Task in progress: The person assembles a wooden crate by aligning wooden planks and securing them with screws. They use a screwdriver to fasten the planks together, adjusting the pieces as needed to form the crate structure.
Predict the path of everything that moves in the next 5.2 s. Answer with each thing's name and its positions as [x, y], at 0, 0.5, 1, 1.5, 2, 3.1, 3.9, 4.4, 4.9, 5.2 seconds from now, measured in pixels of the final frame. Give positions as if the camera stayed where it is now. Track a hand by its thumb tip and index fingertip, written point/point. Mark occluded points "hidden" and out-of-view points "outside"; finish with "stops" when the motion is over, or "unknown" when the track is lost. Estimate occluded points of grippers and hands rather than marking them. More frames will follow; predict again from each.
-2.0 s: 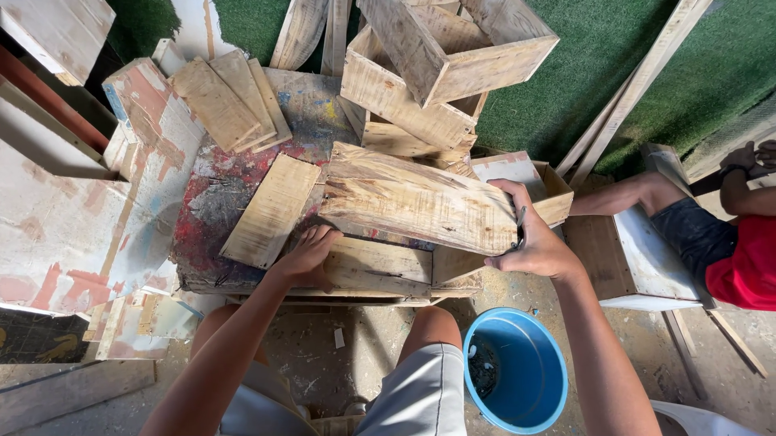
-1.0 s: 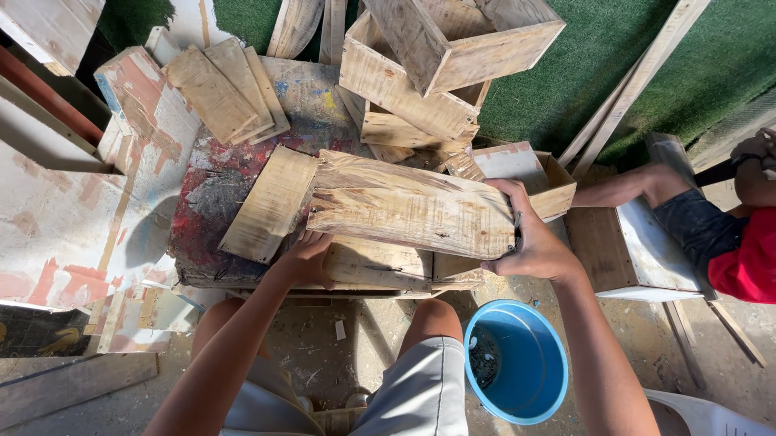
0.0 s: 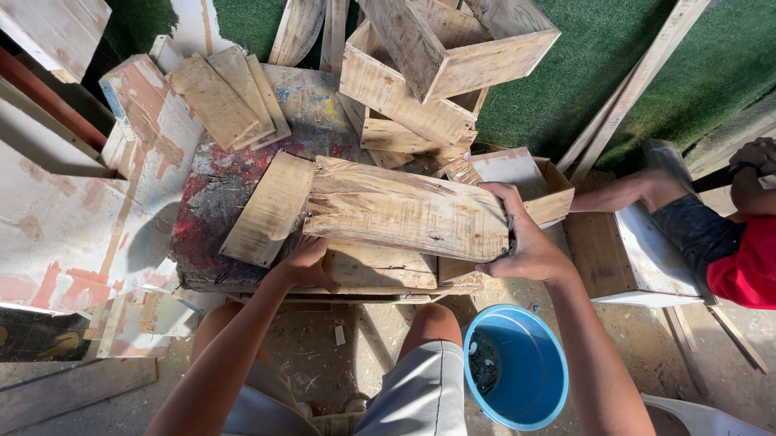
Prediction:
long wooden plank with attached end panel: [406, 210] [409, 209] [412, 208] [412, 208] [416, 206] [415, 211] [428, 204] stops
assembled wooden crate: [458, 36] [458, 36] [458, 36] [458, 36] [458, 36] outside outside outside outside outside
left hand: [342, 293]/[329, 226] [341, 296]/[332, 227] [341, 293]/[333, 229] [340, 293]/[334, 231] [320, 264]/[318, 198] [444, 82]/[433, 59] outside unknown
right hand: [482, 272]/[480, 190] [483, 273]/[482, 191] [484, 272]/[485, 190] [483, 274]/[485, 191] [486, 271]/[489, 187] [504, 266]/[488, 182] [505, 269]/[504, 186] [503, 270]/[507, 188] [502, 267]/[498, 187] [509, 272]/[506, 190]

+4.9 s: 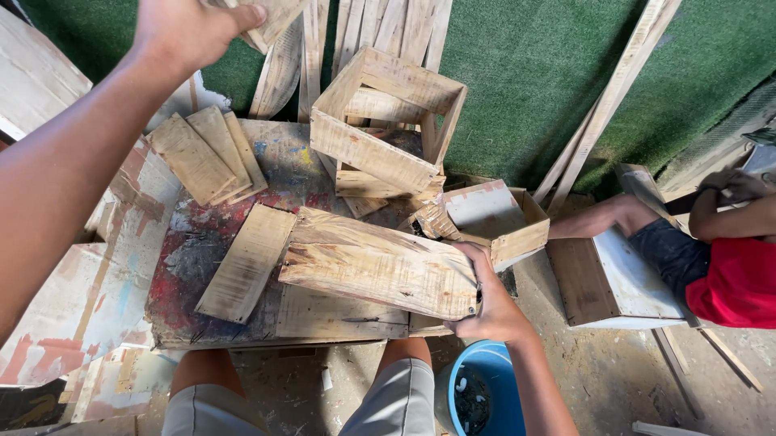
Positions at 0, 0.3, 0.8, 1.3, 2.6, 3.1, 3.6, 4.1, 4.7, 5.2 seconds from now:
long wooden plank with attached end panel: [381, 264] [387, 262] [390, 258] [384, 263] [401, 264] [421, 238] [400, 246] [376, 258] [374, 263] [368, 271]
short pale wooden plank: [246, 263] [246, 263] [246, 263] [246, 263] [246, 263] [246, 263] [246, 263] [246, 263] [251, 260] [246, 237]
assembled wooden crate: [269, 18] [298, 16] [372, 33] [369, 24] [396, 83] hidden hidden hidden hidden hidden
black-handled screwdriver: hidden hidden hidden hidden hidden [511, 274] [500, 276] [473, 275] [471, 283] [466, 286]
left hand: [262, 12]/outside [290, 24]/outside [349, 66]/[321, 42] [352, 55]/[336, 13] [373, 137]/[387, 90] [344, 319]/[338, 252] [334, 344]/[345, 285] [335, 344]/[339, 295] [276, 292]/[238, 249] [258, 281]/[219, 235]
right hand: [458, 326]/[451, 247] [466, 329]/[459, 249] [470, 328]/[465, 249] [462, 328]/[459, 250] [475, 334]/[476, 254] [475, 311]/[484, 237] [471, 322]/[472, 238] [454, 322]/[446, 242] [453, 321]/[441, 246] [449, 324]/[435, 247]

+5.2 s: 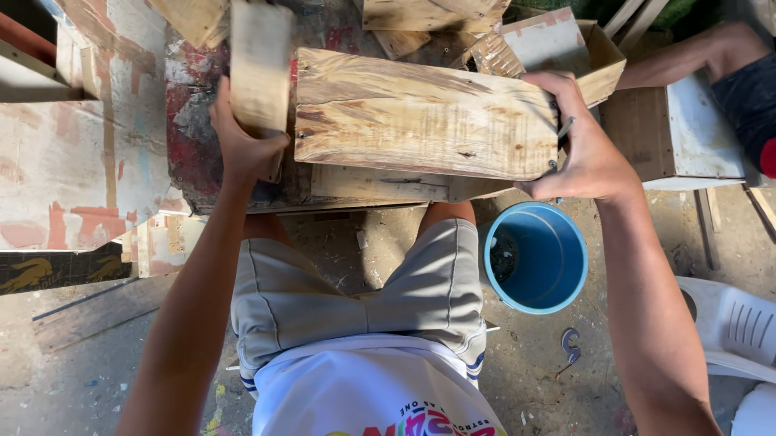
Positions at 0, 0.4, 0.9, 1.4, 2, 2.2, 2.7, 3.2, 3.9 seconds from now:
long wooden plank with attached end panel: [427, 116] [439, 104] [446, 110] [424, 116] [423, 113] [433, 106] [519, 61] [442, 98] [412, 85]
short pale wooden plank: [259, 79] [264, 118] [295, 124] [311, 171] [263, 108] [272, 107] [242, 157] stops
short wooden plank with dark streak: [378, 184] [378, 184] [378, 184] [378, 184] [378, 184] [378, 184] [384, 159] [323, 145] [307, 146]
black-handled screwdriver: [563, 132] [575, 128] [580, 134] [559, 137] [555, 140] [566, 136] [691, 108] [569, 120] [551, 108]
left hand: [284, 138]/[226, 79] [305, 175]/[285, 116] [330, 185]/[288, 81] [331, 179]/[309, 96] [307, 171]/[260, 84] [306, 162]/[242, 90] [379, 198]/[388, 131] [340, 161]/[327, 86] [328, 167]/[291, 92]
right hand: [530, 181]/[523, 78] [538, 178]/[536, 78] [537, 183]/[538, 80] [534, 183]/[516, 77] [535, 184]/[515, 76] [541, 177]/[527, 71] [607, 168]/[645, 35] [538, 166]/[536, 63] [514, 152]/[506, 43]

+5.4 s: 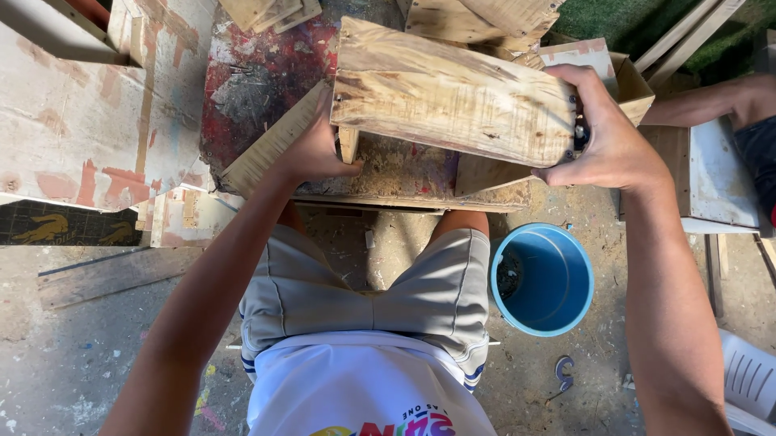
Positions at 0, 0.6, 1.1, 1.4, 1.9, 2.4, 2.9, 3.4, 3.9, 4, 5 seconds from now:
long wooden plank with attached end panel: [452, 94] [452, 98] [452, 98] [451, 96] [455, 99] [453, 99] [453, 98] [454, 100] [467, 101] [468, 103] [436, 98]
short pale wooden plank: [273, 142] [273, 142] [273, 142] [273, 142] [295, 142] [253, 155] stops
short wooden plank with dark streak: [348, 143] [343, 145] [344, 145] [344, 146] [344, 152] [344, 152] [341, 147] [339, 126] [331, 90] [333, 91] [327, 99]
black-handled screwdriver: [581, 133] [579, 131] [578, 128] [577, 126] [578, 127] [578, 129] [579, 127] [574, 125] [577, 126] [579, 126] [538, 88]
left hand: [365, 168]/[329, 87] [361, 168]/[326, 82] [362, 169]/[327, 83] [369, 177]/[329, 81] [310, 192]/[279, 113] [347, 199]/[315, 106] [358, 176]/[345, 108] [353, 179]/[328, 88] [372, 150]/[338, 12] [374, 148]/[344, 18] [366, 140]/[340, 27]
right hand: [553, 175]/[549, 71] [543, 175]/[531, 69] [548, 178]/[521, 85] [552, 176]/[521, 84] [551, 177]/[521, 84] [551, 178]/[522, 84] [552, 178]/[521, 84] [550, 179]/[522, 87] [557, 174]/[522, 87] [558, 174]/[523, 86] [491, 155]/[474, 38]

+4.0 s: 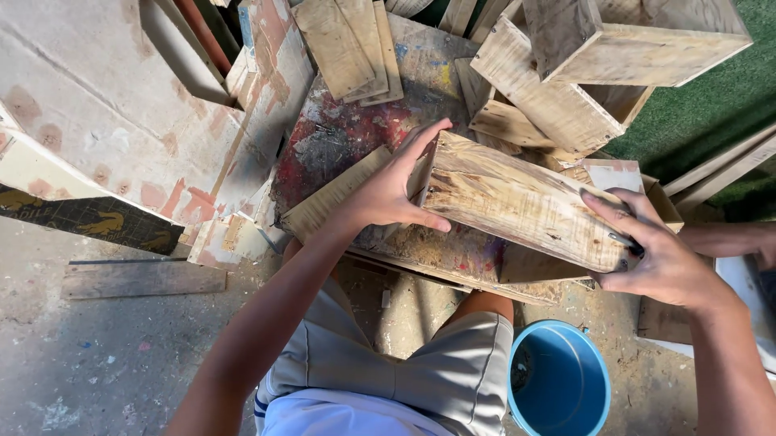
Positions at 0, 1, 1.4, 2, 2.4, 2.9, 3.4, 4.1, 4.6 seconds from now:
short wooden plank with dark streak: [424, 173] [418, 179] [412, 191] [414, 182] [411, 187] stops
black-handled screwdriver: [630, 246] [609, 212] [480, 170] [491, 177] [484, 182] stops
left hand: [450, 227]/[449, 121] [445, 220]/[445, 128] [438, 216]/[439, 123] [440, 221]/[432, 124] [441, 226]/[432, 125] [436, 218]/[442, 127] [425, 218]/[436, 123] [424, 219]/[439, 129] [426, 214]/[440, 129]
right hand: [605, 284]/[583, 201] [555, 257]/[558, 160] [448, 216]/[433, 144] [454, 223]/[441, 149] stops

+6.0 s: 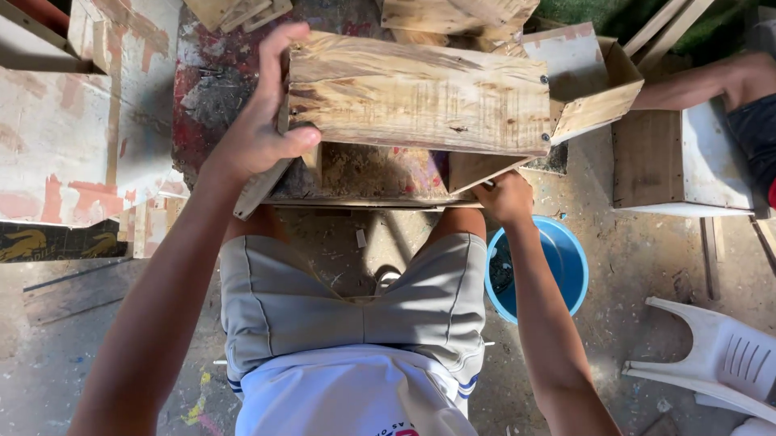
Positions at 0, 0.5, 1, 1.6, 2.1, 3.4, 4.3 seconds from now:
long wooden plank with attached end panel: [420, 97] [417, 99] [412, 107] [388, 106] [381, 107] outside [421, 48]
short wooden plank with dark streak: [308, 157] [282, 109] [282, 120] [270, 116] [265, 114] outside [278, 64]
black-handled screwdriver: [487, 184] [492, 189] [604, 128] [363, 9] outside hidden [462, 6]
left hand: [318, 135]/[304, 34] [314, 138]/[296, 34] [310, 140]/[295, 35] [301, 141]/[284, 33] [300, 141]/[282, 35] [215, 27]/outside [332, 111]/[311, 10]
right hand: [473, 184]/[484, 187] [503, 195]/[492, 182] [638, 53]/outside [310, 22]/[308, 28] [306, 13]/[308, 28] unknown

